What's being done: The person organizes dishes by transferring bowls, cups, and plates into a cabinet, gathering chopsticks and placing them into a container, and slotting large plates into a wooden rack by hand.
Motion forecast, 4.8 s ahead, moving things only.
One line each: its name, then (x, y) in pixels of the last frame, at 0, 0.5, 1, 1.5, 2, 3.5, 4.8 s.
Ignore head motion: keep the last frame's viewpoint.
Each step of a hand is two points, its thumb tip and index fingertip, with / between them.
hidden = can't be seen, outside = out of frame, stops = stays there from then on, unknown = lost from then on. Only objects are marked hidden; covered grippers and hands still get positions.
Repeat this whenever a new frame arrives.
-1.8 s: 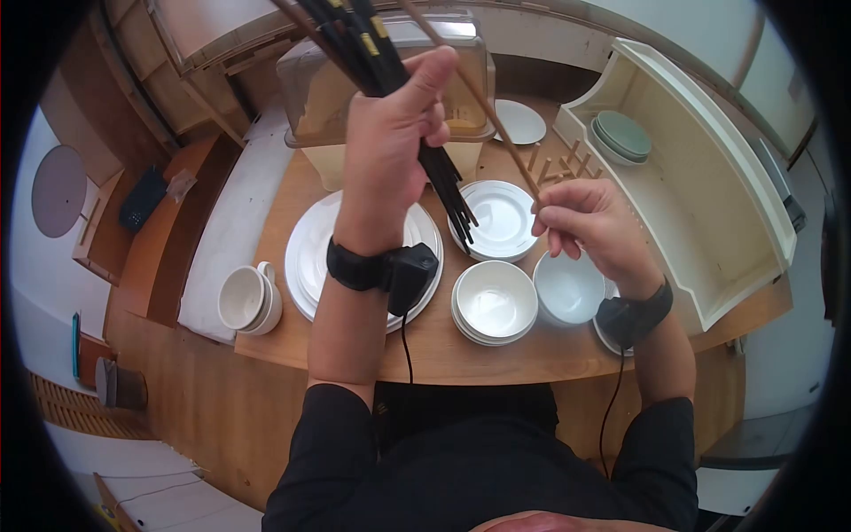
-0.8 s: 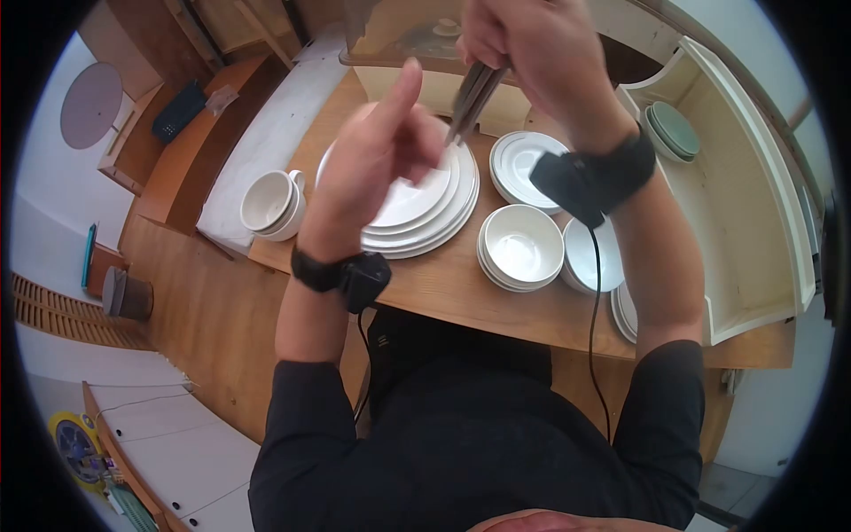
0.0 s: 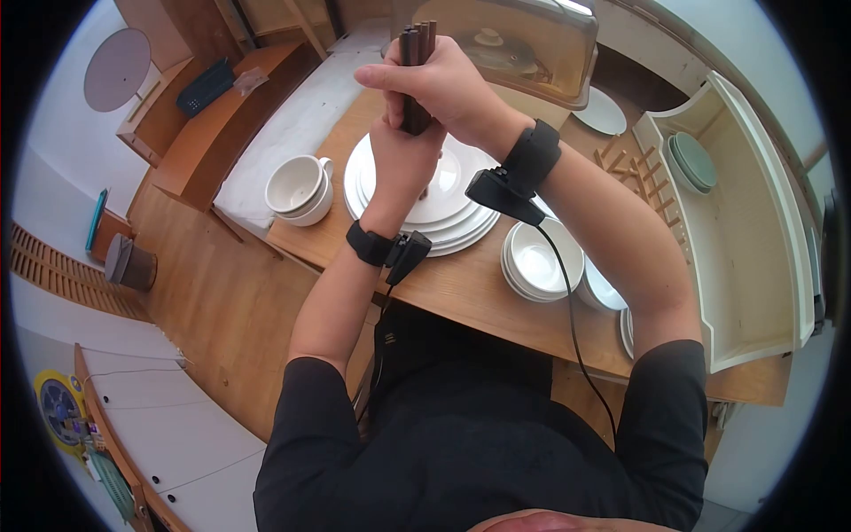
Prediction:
bundle of dark chopsticks: (415, 96) (431, 88) (555, 76) outside outside outside hidden
left hand: (447, 121)/(429, 105) (454, 132)/(443, 145) (510, 149)/(502, 155) (433, 69)/(440, 76) (424, 86)/(418, 98) stops
right hand: (363, 82)/(389, 88) (389, 49)/(406, 72) (518, 121)/(486, 78) outside outside outside outside

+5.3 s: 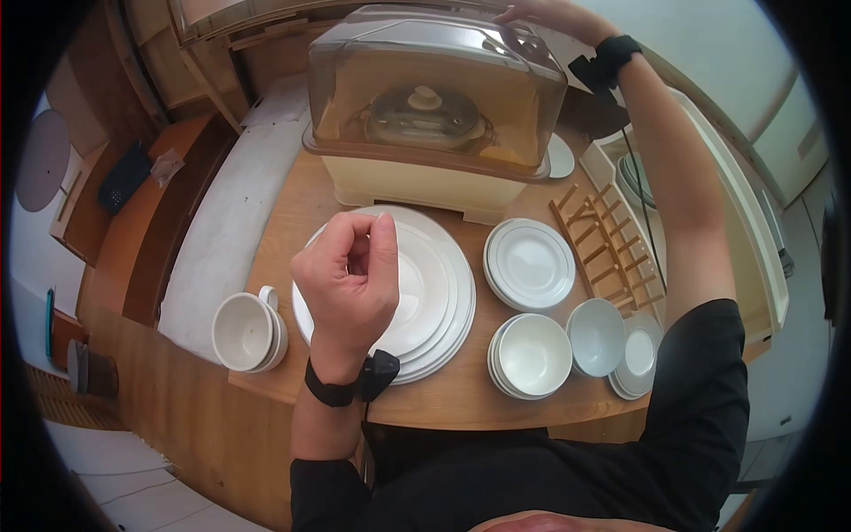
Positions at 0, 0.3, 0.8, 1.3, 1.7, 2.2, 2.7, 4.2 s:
plain white plate: (402, 286) (402, 286) (402, 286) (402, 286) (402, 286) (376, 273) (364, 269) (452, 278)
larger plain white plate: (451, 309) (451, 309) (451, 309) (451, 309) (451, 309) (417, 331) (411, 328) (698, 268)

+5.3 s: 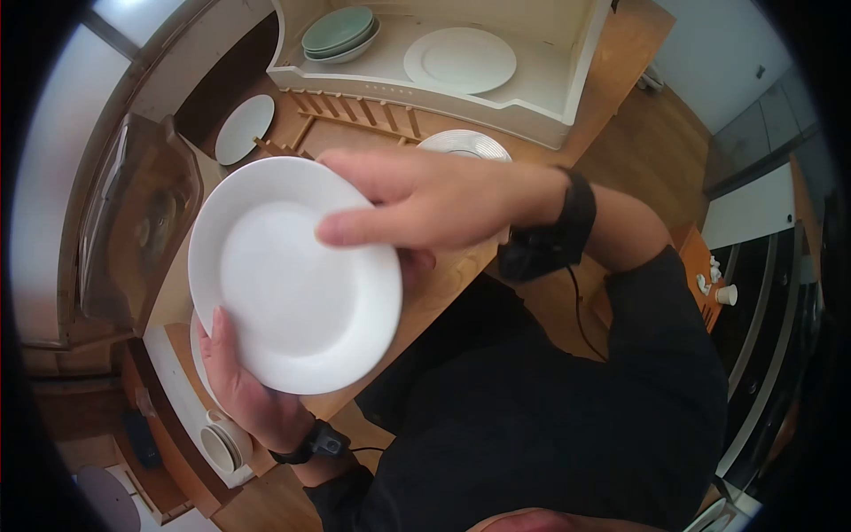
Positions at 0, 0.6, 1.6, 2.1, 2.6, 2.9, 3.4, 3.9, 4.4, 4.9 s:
plain white plate: (295, 275) (468, 35) (458, 56) (430, 76) stops
small plate with striped rim: (465, 145) (465, 145) (465, 145) (465, 178) (479, 178) (467, 180) (465, 182) (485, 210) (502, 262) (465, 291)
small cream plate: (434, 237) (434, 237) (434, 237) (434, 237) (434, 237) (434, 237) (404, 214) (422, 239) (451, 185) (438, 201)
small white plate: (431, 243) (431, 243) (431, 243) (431, 243) (431, 243) (431, 243) (421, 237) (429, 258) (494, 158) (507, 80)
left hand: (210, 317)/(216, 280) (253, 401)/(278, 405) (294, 383)/(316, 397) (350, 425)/(353, 432) (394, 420)/(383, 424) (400, 415)/(394, 419) (431, 372)/(448, 339) (442, 282)/(445, 250) (459, 264)/(481, 239) (426, 301)/(442, 261)
right hand: (326, 212)/(321, 203) (499, 18)/(492, 21) (499, 49)/(511, 57) (480, 161)/(503, 159) (491, 167)/(501, 153) (478, 163)/(493, 150) (457, 159)/(462, 130) (489, 192)/(494, 173) (550, 177)/(513, 157) (560, 34)/(543, 23)

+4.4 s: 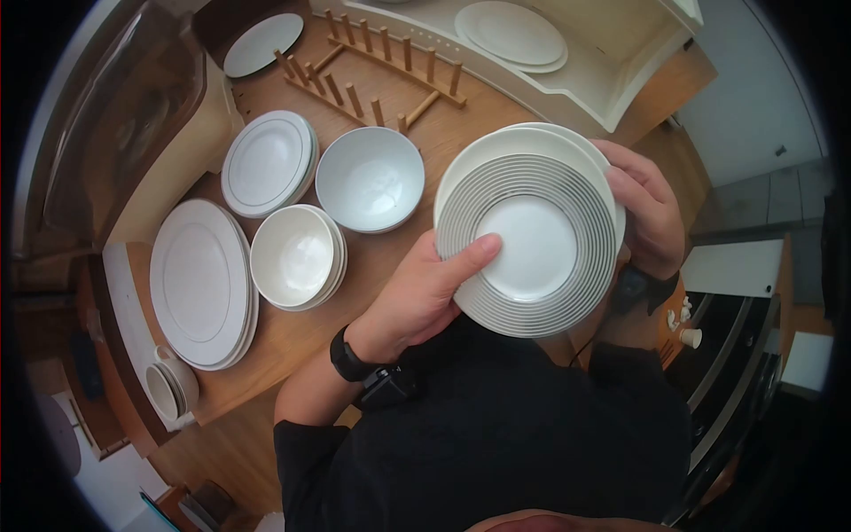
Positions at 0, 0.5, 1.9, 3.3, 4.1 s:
small plate with striped rim: (527, 246) (480, 266) (479, 276) (461, 289) (521, 15)
small cream plate: (521, 149) (496, 161) (495, 155) (515, 34) (515, 34)
small white plate: (574, 137) (593, 69) (511, 46) stops
left hand: (494, 236)/(513, 216) (452, 269)/(470, 228) (449, 275)/(459, 226) (429, 301)/(443, 248) (337, 336)/(352, 333)
right hand: (606, 175)/(570, 144) (641, 49)/(625, 32) (538, 139)/(513, 140) (548, 41)/(541, 52) (552, 10)/(550, 17)

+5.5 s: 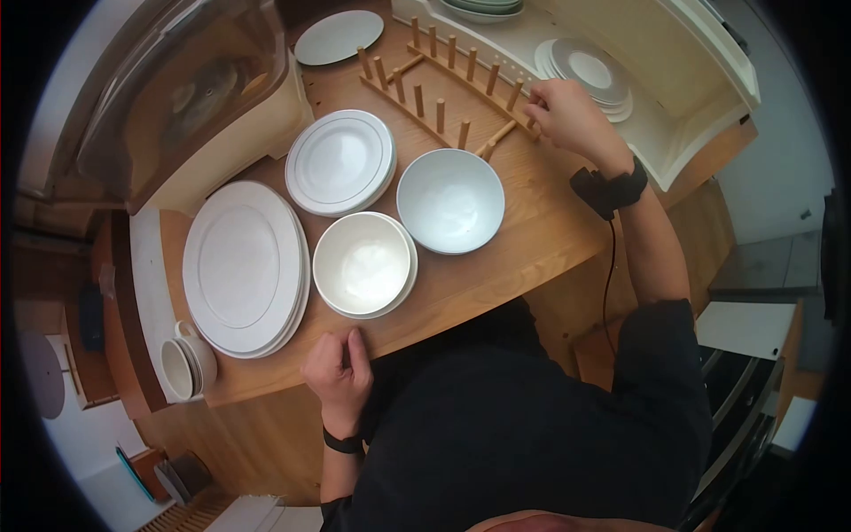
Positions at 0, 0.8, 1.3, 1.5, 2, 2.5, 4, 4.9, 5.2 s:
white cup with handle: (203, 360) (203, 360) (186, 366) (217, 348) (410, 256) (321, 59) (332, 33) stops
cream cup with dark stripes: (178, 368) (178, 368) (167, 388) (178, 379) (317, 262) (103, 298) (207, 229) outside (317, 3)
left hand: (353, 330)/(355, 338) (200, 369)/(163, 414) (198, 369)/(150, 410) (238, 389)/(124, 387) (393, 338)/(192, 200) (99, 363)/(64, 297) (257, 245)/(123, 225) (213, 235)/(192, 210) (214, 233)/(201, 211)
right hand: (531, 115)/(539, 116) (539, 185)/(549, 202) (558, 178)/(560, 195) (522, 203)/(508, 182) (406, 231)/(406, 260) (379, 21)/(386, 54) (243, 25)/(268, 28) outside (311, 22)/outside

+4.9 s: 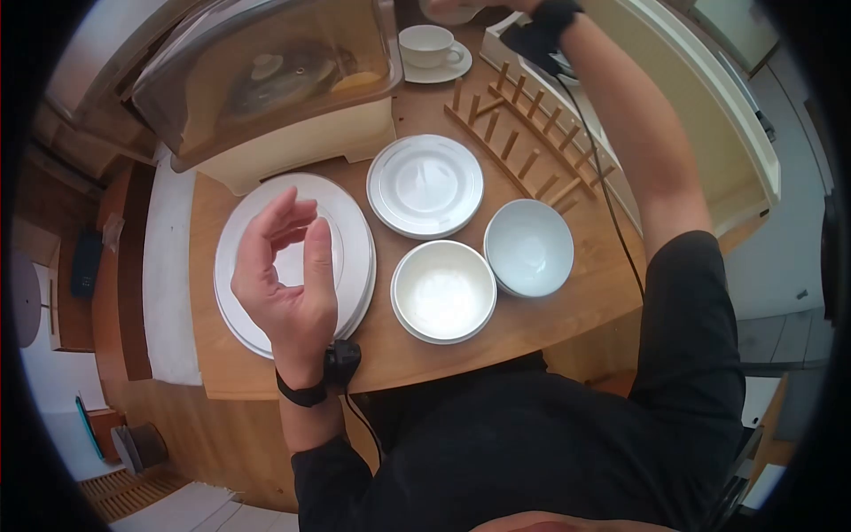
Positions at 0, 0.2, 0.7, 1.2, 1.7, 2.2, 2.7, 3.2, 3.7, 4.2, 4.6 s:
cream cup with dark stripes: (449, 9) (421, 21) (422, 35) hidden hidden hidden hidden hidden hidden (473, 46) (473, 46)
pale blue bowl: (529, 247) (529, 247) (529, 247) (529, 247) (529, 247) (529, 247) (540, 251) (568, 271) (565, 310) (559, 320) (578, 330)
white bowl with orange pattern: hidden hidden hidden hidden (522, 294) (522, 294) (522, 293) (534, 294) (562, 287) (593, 278) (605, 277)
right hand: (439, 8)/outside (414, 37)/(428, 13) (411, 50)/(423, 28) unknown

